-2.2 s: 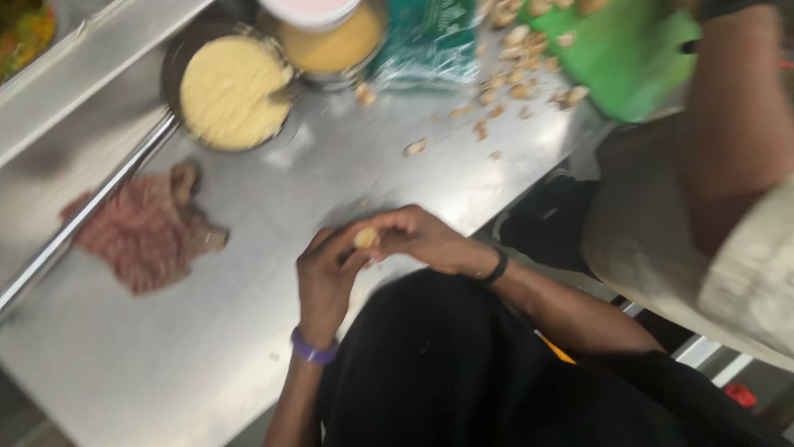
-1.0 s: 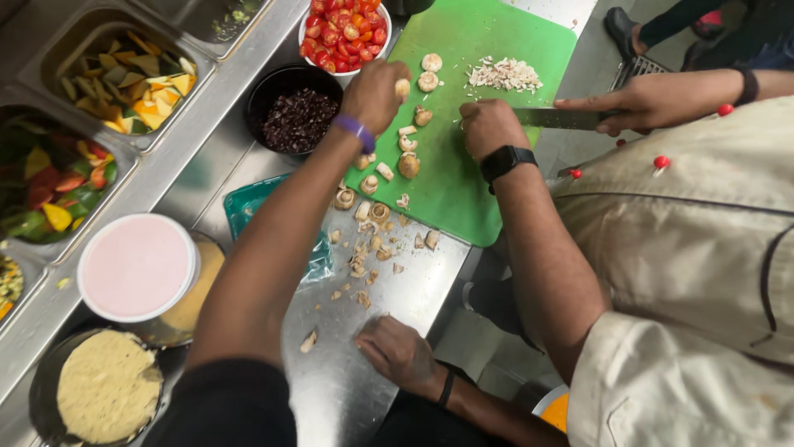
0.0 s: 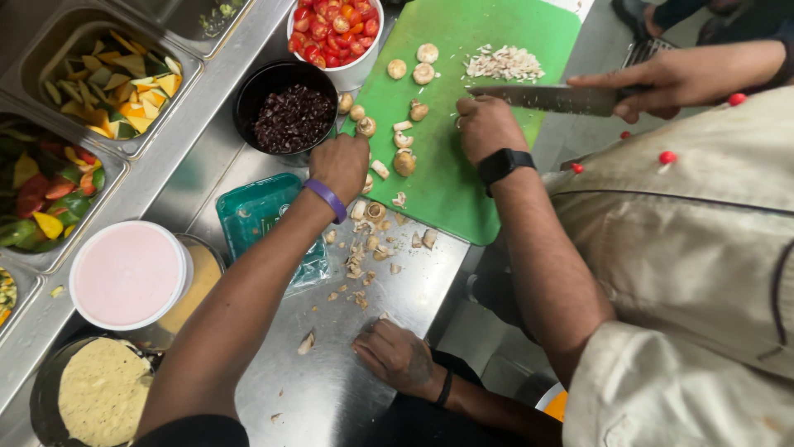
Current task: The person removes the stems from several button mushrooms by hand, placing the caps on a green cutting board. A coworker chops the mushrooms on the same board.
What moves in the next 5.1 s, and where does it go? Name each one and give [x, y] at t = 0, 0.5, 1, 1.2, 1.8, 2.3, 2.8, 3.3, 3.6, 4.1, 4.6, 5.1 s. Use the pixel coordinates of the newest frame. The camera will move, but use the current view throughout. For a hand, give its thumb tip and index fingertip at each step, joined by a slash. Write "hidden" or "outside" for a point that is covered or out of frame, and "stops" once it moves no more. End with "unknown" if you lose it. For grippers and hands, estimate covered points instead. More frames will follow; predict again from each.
tan button mushroom: hidden [326, 250] outside outside outside outside hidden hidden hidden outside outside outside
left hand: [355, 154]/[356, 149] [327, 258]/[334, 246] outside/[265, 438] outside outside outside outside outside outside outside outside outside
right hand: [358, 349]/[360, 341] [355, 363]/[347, 351] outside/[270, 444] outside outside outside/[259, 444] outside outside outside outside outside outside

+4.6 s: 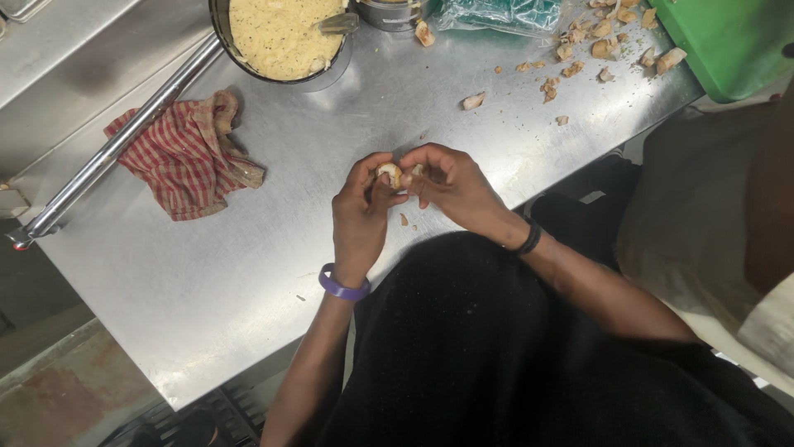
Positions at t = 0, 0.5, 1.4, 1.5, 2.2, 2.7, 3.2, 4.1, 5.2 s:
left hand: [390, 173]/[393, 154] [397, 178]/[395, 156] [402, 182]/[393, 161] [401, 185]/[395, 163] [399, 186]/[398, 167] [392, 184]/[388, 160] [387, 180]/[384, 164] [400, 179]/[394, 168] [396, 176]/[386, 173]

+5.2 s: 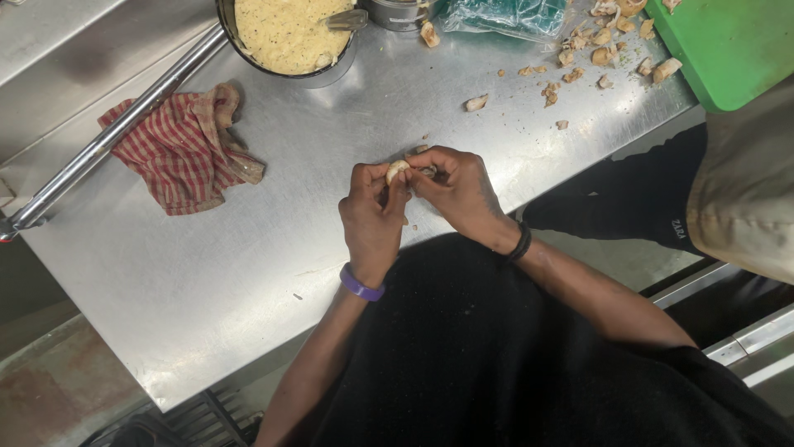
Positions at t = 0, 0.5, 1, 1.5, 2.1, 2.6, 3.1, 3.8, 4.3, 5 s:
left hand: [403, 173]/[392, 170] [400, 170]/[390, 161] [400, 178]/[398, 159] [400, 180]/[398, 158] [394, 173]/[389, 145] [406, 175]/[401, 156] [406, 176]/[400, 153] [400, 176]/[392, 154] [395, 175]/[390, 155] [401, 175]/[393, 166]
right hand: [407, 175]/[402, 165] [414, 166]/[409, 161] [416, 170]/[410, 167] [413, 174]/[409, 165] [430, 164]/[425, 171] [412, 170]/[406, 164] [405, 174]/[402, 165] [413, 174]/[407, 162] [418, 168]/[411, 165] [408, 173]/[403, 168]

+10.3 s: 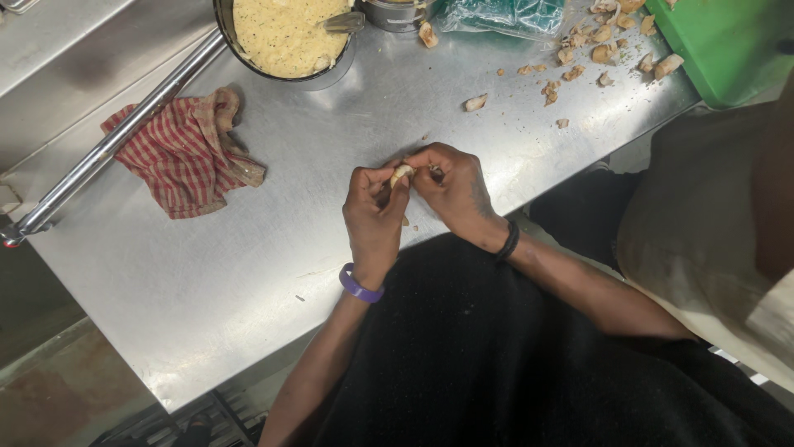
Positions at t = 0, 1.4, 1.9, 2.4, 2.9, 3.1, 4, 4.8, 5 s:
tan button mushroom: [402, 174] [392, 178] [392, 180] [390, 186] [388, 174] [389, 174] [385, 179] [383, 190] [389, 190]
left hand: [404, 178]/[396, 173] [385, 182]/[384, 158] [394, 181]/[394, 161] [386, 186]/[390, 161] [387, 176]/[386, 164] [391, 177]/[386, 164] [366, 171]/[392, 153] [355, 163]/[396, 186] [364, 164]/[403, 189]
right hand: [412, 169]/[405, 160] [441, 163]/[434, 168] [409, 185]/[402, 178] [428, 177]/[421, 178] [404, 181]/[401, 165] [405, 181]/[399, 169] [426, 157]/[424, 172] [412, 169]/[409, 157] [393, 196]/[390, 168]

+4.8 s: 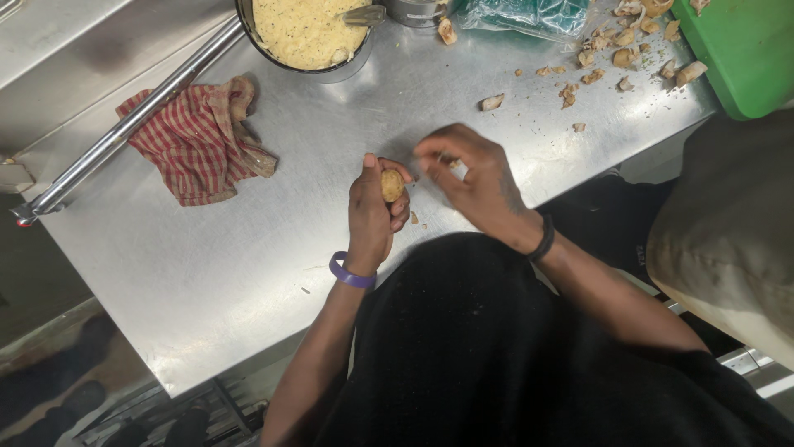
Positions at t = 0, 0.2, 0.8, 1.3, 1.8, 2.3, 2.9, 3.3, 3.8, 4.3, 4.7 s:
tan button mushroom: [392, 185] [399, 185] [402, 187] [399, 180] [403, 180] [399, 179] [397, 182] [396, 181] [395, 180] [394, 169] [404, 170]
left hand: [365, 157]/[404, 181] [373, 158]/[412, 184] [377, 156]/[417, 183] [371, 158]/[415, 168] [386, 158]/[410, 169] [382, 157]/[407, 168] [378, 154]/[405, 169] [378, 153]/[405, 168] [380, 154]/[406, 171] [384, 162]/[398, 152] [402, 171]/[402, 154]
right hand: [423, 165]/[419, 152] [403, 191]/[400, 163] [419, 189]/[407, 166] [416, 184]/[408, 159] [407, 197]/[408, 172] [404, 201]/[405, 178] [405, 196]/[410, 180] [404, 196]/[405, 178] [402, 201]/[404, 182] [446, 160]/[436, 173] [415, 176]/[408, 167]

